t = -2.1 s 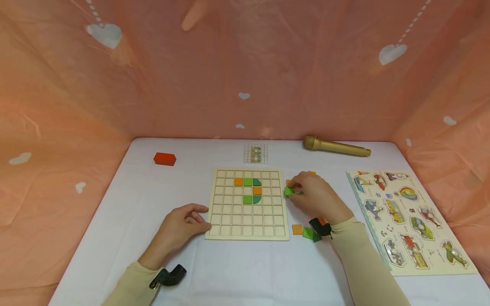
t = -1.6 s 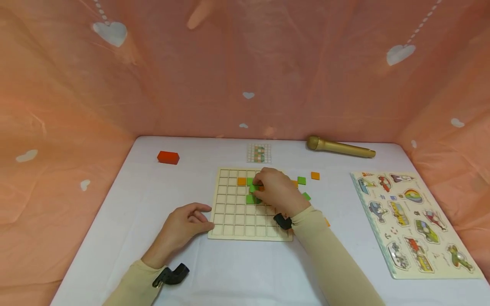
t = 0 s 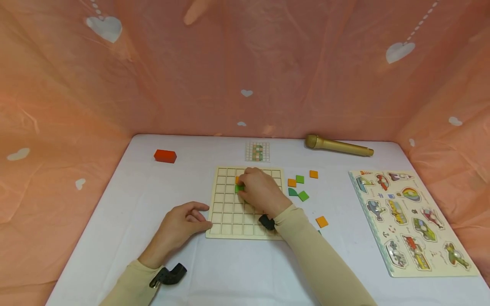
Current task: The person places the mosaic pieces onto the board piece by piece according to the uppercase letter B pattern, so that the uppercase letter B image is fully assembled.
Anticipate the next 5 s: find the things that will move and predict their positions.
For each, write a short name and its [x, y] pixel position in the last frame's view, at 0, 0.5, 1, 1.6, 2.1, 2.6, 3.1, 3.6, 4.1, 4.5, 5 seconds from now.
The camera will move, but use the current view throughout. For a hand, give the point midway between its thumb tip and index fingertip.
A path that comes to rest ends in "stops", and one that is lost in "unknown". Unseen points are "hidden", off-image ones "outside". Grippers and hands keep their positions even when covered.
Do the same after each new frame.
orange square tile: [313, 174] [313, 174] [313, 174] [314, 174] [312, 176] [288, 180] [254, 191] [239, 198] stops
right hand: [236, 190] [250, 185] [302, 175] [311, 176] [309, 177] [285, 182] [251, 192] [236, 200] stops

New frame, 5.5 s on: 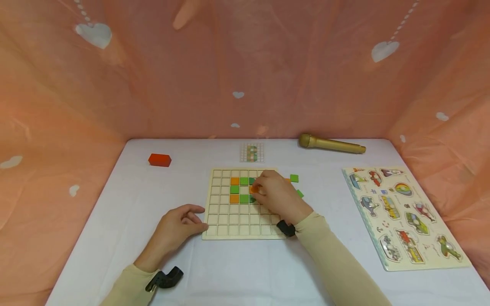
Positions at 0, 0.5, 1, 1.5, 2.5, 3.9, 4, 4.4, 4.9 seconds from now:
light green square tile: [300, 194] [298, 194] [298, 193] [299, 193] [273, 193] [233, 208] stops
right hand: [251, 192] [290, 196] [298, 195] [299, 194] [271, 196] [233, 209] stops

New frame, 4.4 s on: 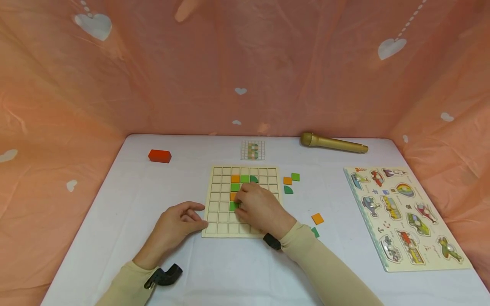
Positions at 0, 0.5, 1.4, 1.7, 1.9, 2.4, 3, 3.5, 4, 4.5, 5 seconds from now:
orange square tile: [318, 218] [318, 218] [318, 218] [318, 218] [316, 219] [318, 219] [283, 201] [247, 204] [245, 206] stops
right hand: [234, 208] [236, 207] [295, 200] [311, 213] [313, 217] [313, 219] [280, 203] [245, 206] stops

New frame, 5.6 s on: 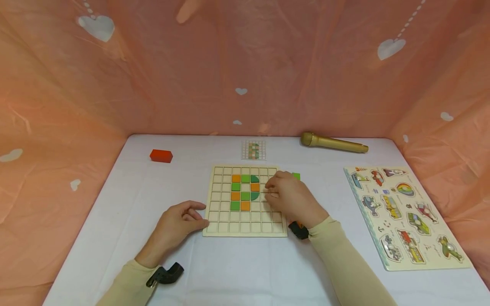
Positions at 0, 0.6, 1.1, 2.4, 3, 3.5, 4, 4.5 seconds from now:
dark green quarter-circle tile: [288, 190] [288, 189] [289, 190] [265, 196] [257, 203] [255, 205] stops
right hand: [264, 194] [287, 191] [285, 192] [263, 200] [251, 207] [251, 208] [251, 209] [255, 206]

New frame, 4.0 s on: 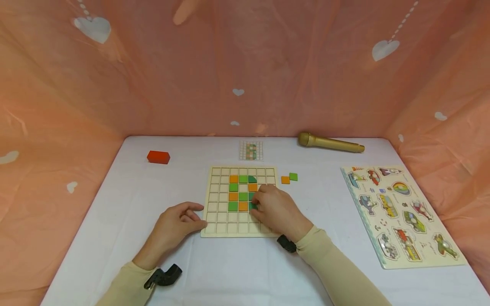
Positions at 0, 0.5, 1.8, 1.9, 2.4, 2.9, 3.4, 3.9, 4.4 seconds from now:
orange square tile: [286, 180] [286, 180] [285, 180] [285, 179] [285, 179] [286, 180] [288, 182] [265, 192] [236, 210]
right hand: [249, 209] [253, 207] [284, 185] [285, 184] [281, 180] [283, 183] [285, 186] [262, 195] [235, 214]

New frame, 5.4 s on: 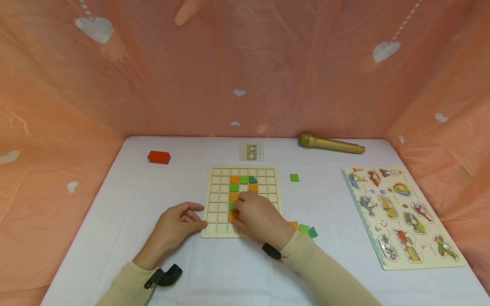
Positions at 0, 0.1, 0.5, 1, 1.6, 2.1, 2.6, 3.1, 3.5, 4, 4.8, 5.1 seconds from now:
light green square tile: [294, 178] [294, 178] [294, 178] [294, 178] [294, 177] [294, 178] [294, 179] [284, 179] [254, 200] [238, 221] [232, 227] [232, 228]
right hand: [232, 219] [232, 218] [232, 219] [259, 191] [295, 177] [294, 179] [295, 180] [285, 181] [256, 202] [239, 223] [234, 228] [234, 229]

